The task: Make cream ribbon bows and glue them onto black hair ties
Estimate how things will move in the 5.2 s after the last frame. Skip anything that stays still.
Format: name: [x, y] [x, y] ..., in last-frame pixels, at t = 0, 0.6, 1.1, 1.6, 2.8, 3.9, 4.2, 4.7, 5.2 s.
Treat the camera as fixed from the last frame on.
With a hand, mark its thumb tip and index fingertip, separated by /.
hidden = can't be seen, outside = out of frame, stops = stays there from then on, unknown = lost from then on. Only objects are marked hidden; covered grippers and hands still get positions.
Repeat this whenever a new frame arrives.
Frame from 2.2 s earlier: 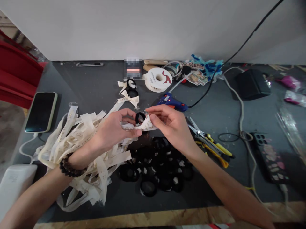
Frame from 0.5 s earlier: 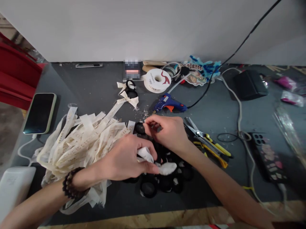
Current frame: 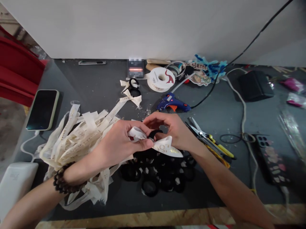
cream ribbon bow on black hair tie: [155, 141] [144, 128] [143, 123] [143, 126] [142, 124] [142, 125] stops
left hand: [156, 144]/[151, 142] [148, 126]/[139, 134] [150, 130]/[139, 117] [147, 123]/[146, 123] [140, 120]/[135, 118] [137, 124]/[138, 117] [136, 124]/[138, 118] [139, 125]/[139, 120] [139, 126]/[137, 119]
right hand: [147, 137]/[142, 127] [162, 115]/[150, 125] [151, 121]/[154, 119] [145, 127]/[148, 121] [146, 126]/[147, 116] [145, 127]/[145, 126] [145, 128]/[145, 129] [146, 127]/[149, 130] [144, 128]/[147, 134]

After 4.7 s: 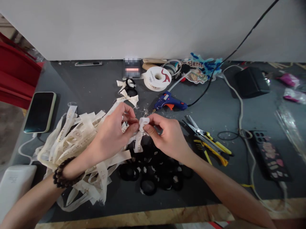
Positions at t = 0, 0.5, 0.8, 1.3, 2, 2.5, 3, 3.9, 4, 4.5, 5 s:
cream ribbon bow on black hair tie: [141, 126] [139, 127] [139, 126] [139, 126] [138, 125] [115, 101] [119, 95] [123, 100] stops
cream ribbon strip: hidden hidden hidden hidden hidden hidden hidden hidden hidden [129, 129] [140, 131]
left hand: [135, 124]/[135, 120] [135, 125]/[133, 119] [137, 125]/[134, 115] [134, 126]/[136, 113] [132, 128]/[138, 111] [116, 97]/[104, 86] [113, 102]/[104, 82] [99, 130]/[99, 135] [103, 129]/[104, 133] [116, 130]/[124, 136] [131, 133]/[129, 141]
right hand: [143, 126]/[145, 129] [141, 128]/[144, 133] [140, 127]/[144, 131] [140, 127]/[144, 131] [140, 125]/[143, 128] [146, 120]/[142, 120] [143, 121]/[140, 122] [145, 138]/[144, 137] [144, 139]/[144, 138] [138, 132]/[135, 122] [156, 126]/[160, 129]

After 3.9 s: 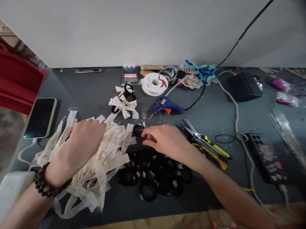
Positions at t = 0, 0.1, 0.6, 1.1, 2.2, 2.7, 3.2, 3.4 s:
cream ribbon strip: hidden hidden [128, 134] [138, 136] [141, 154] [136, 150] [138, 147] [137, 146]
left hand: [98, 135]/[99, 139] [102, 134]/[103, 138] [115, 135]/[123, 140] [129, 138]/[128, 146] unknown
right hand: [144, 142]/[143, 141] [143, 143]/[143, 143] [136, 137]/[133, 126] [153, 130]/[157, 134] [173, 158]/[179, 161] [145, 152]/[144, 147] [144, 147]/[144, 148] [144, 147]/[143, 149]

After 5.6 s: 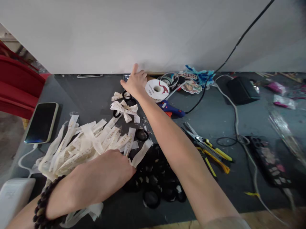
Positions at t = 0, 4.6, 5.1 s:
left hand: [123, 174]/[122, 184] [116, 177]/[122, 188] unknown
right hand: [124, 82]/[136, 65] [124, 83]/[137, 70] [125, 74]/[135, 72]

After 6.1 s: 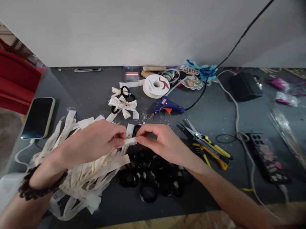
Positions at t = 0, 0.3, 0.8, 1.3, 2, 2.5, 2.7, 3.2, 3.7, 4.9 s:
cream ribbon strip: [131, 141] [133, 132] [131, 129] [131, 138] [132, 141] [132, 144] [132, 143] [134, 145] [130, 163] [144, 155]
left hand: [120, 138]/[116, 146] [119, 131]/[119, 139] [130, 130]/[136, 127] [126, 134]/[127, 140] [118, 137]/[118, 146] [114, 140]/[115, 148] [112, 140]/[113, 149] [108, 144]/[110, 154] [121, 172]/[115, 190] [115, 157]/[110, 167]
right hand: [136, 139]/[138, 144] [139, 131]/[141, 137] [140, 133]/[138, 129] [135, 138]/[134, 140] [144, 143]/[145, 148] [148, 143]/[148, 150] [147, 145]/[149, 148] [149, 145]/[150, 148] [145, 143]/[141, 147] [183, 153]/[180, 155]

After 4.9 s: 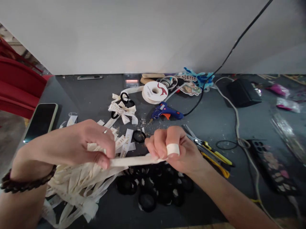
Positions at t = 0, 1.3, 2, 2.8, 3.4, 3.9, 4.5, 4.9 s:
cream ribbon strip: [139, 160] [143, 147] [142, 151] [140, 149] [138, 153] [139, 157] [141, 150] [142, 149]
left hand: [112, 162]/[106, 171] [135, 156]/[130, 153] [140, 154]/[138, 156] [142, 138]/[136, 141] [145, 144]/[136, 146] [147, 143]/[138, 145] [145, 139]/[137, 144] [145, 143]/[138, 135]
right hand: [173, 159]/[174, 161] [155, 142]/[157, 139] [143, 146]/[150, 145] [143, 144]/[146, 141] [138, 154]/[144, 147] [137, 157]/[145, 149] [141, 142]/[142, 139] [141, 138]/[141, 133]

